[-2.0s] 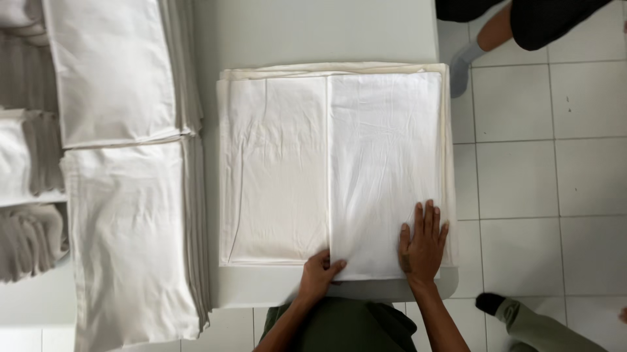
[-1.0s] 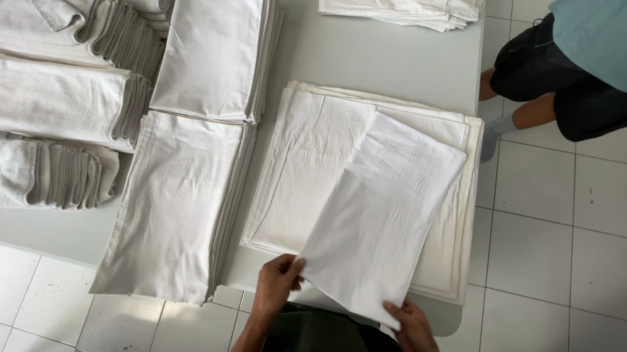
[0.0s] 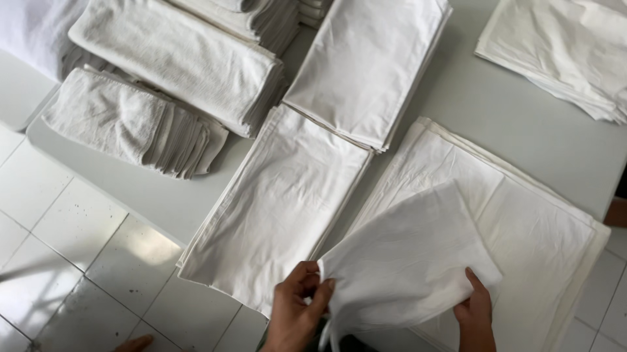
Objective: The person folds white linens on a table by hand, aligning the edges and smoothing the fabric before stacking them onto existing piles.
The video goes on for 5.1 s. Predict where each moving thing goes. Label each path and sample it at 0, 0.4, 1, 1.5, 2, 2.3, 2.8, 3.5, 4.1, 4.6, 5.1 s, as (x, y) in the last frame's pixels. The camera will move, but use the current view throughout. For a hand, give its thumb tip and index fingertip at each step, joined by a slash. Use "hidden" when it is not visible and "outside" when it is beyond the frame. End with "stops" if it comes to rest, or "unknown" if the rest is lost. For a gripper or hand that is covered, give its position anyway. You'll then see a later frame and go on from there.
white folded linen: (407, 259) (371, 278) (233, 210) (270, 199) (270, 200) (271, 203) (270, 204) (273, 206) (285, 194) stops
left hand: (333, 287)/(330, 282) (294, 325)/(301, 321) outside (250, 322)/(253, 313) (248, 320)/(248, 316) (248, 325)/(248, 323) (253, 327)/(255, 325) (259, 330)/(260, 327) (264, 221)/(245, 196) (257, 218)/(234, 196) (250, 232)/(226, 208)
right hand: (467, 272)/(468, 269) (376, 221)/(360, 213) (356, 124)/(347, 111) (352, 163)/(357, 157) (354, 152)/(367, 158) (357, 153)/(361, 160) (362, 151)/(367, 153) (368, 149)/(371, 147) (292, 159)/(286, 135) (265, 168)/(260, 135) (303, 171)/(303, 145)

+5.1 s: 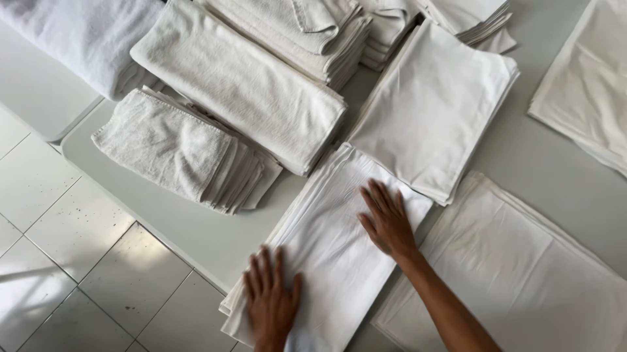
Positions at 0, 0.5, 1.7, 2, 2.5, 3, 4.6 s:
off-white linen cloth: (465, 12) (465, 12) outside outside (554, 86) (486, 314) outside
left hand: (301, 282)/(279, 254) (276, 304)/(252, 281) (465, 14)/(457, 19) outside (439, 206)/(426, 218) outside outside
right hand: (360, 221)/(362, 193) (416, 251)/(419, 224) (493, 274)/(508, 261) (490, 274)/(505, 260) (502, 270)/(516, 258) (463, 299)/(453, 283) outside

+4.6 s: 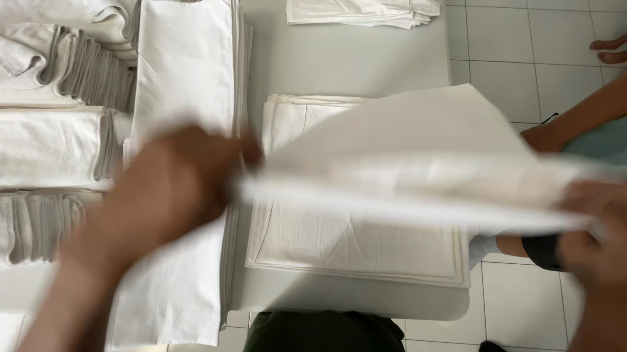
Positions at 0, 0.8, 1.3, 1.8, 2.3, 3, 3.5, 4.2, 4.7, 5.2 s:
off-white linen cloth: (411, 161) (356, 208) (372, 180) (395, 123) (362, 180) (363, 215) (366, 215) (364, 175) (365, 172) (361, 181)
left hand: (217, 171)/(255, 171) (256, 312)/(268, 309) (232, 185)/(241, 194) (194, 152)/(211, 146) (278, 286)/(285, 279) (267, 328)/(272, 321) (264, 264)/(269, 257) (288, 130)/(287, 127) (281, 171)/(265, 163) (274, 219)/(263, 215)
right hand: (580, 227)/(564, 202) (449, 317)/(448, 319) (499, 203)/(500, 184) (626, 193)/outside (461, 287)/(453, 281) (477, 343)/(469, 340) (488, 274)/(486, 264) (451, 139)/(455, 138) (456, 176)/(464, 170) (452, 229)/(459, 221)

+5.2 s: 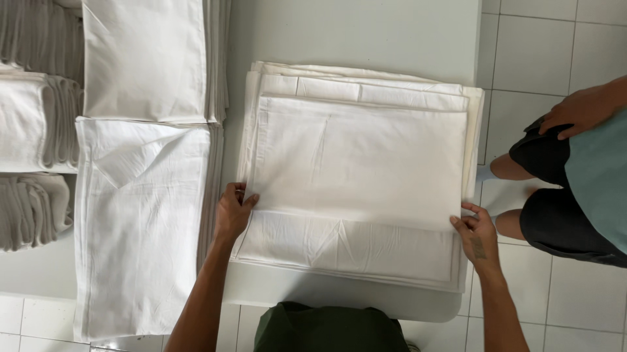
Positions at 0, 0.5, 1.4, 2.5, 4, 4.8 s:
off-white linen cloth: (358, 163) (354, 185) (355, 183) (358, 189) (383, 185) (357, 182)
left hand: (258, 202)/(247, 196) (267, 164)/(254, 165) (321, 158)/(302, 129) (271, 236)/(277, 243) (165, 133)/(127, 114) (269, 219)/(275, 228)
right hand: (454, 222)/(463, 212) (450, 172)/(456, 177) (399, 164)/(410, 142) (441, 243)/(439, 246) (447, 259)/(447, 244) (443, 237)/(444, 231)

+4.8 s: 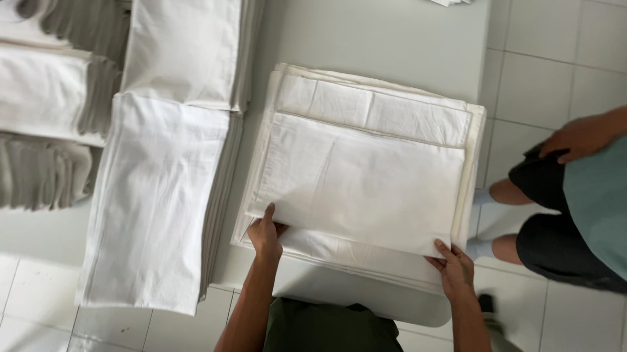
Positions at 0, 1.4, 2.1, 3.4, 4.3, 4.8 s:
off-white linen cloth: (361, 186) (150, 191) (155, 189) (143, 203) (142, 194) (142, 194)
left hand: (274, 211)/(279, 220) (169, 301)/(183, 302) (190, 302)/(202, 312) (147, 288)/(164, 287) unknown
right hand: (437, 248)/(439, 243) (212, 106)/(215, 89) (221, 112)/(220, 96) (196, 195)/(220, 167) (161, 147)/(145, 117) (170, 144)/(153, 113)

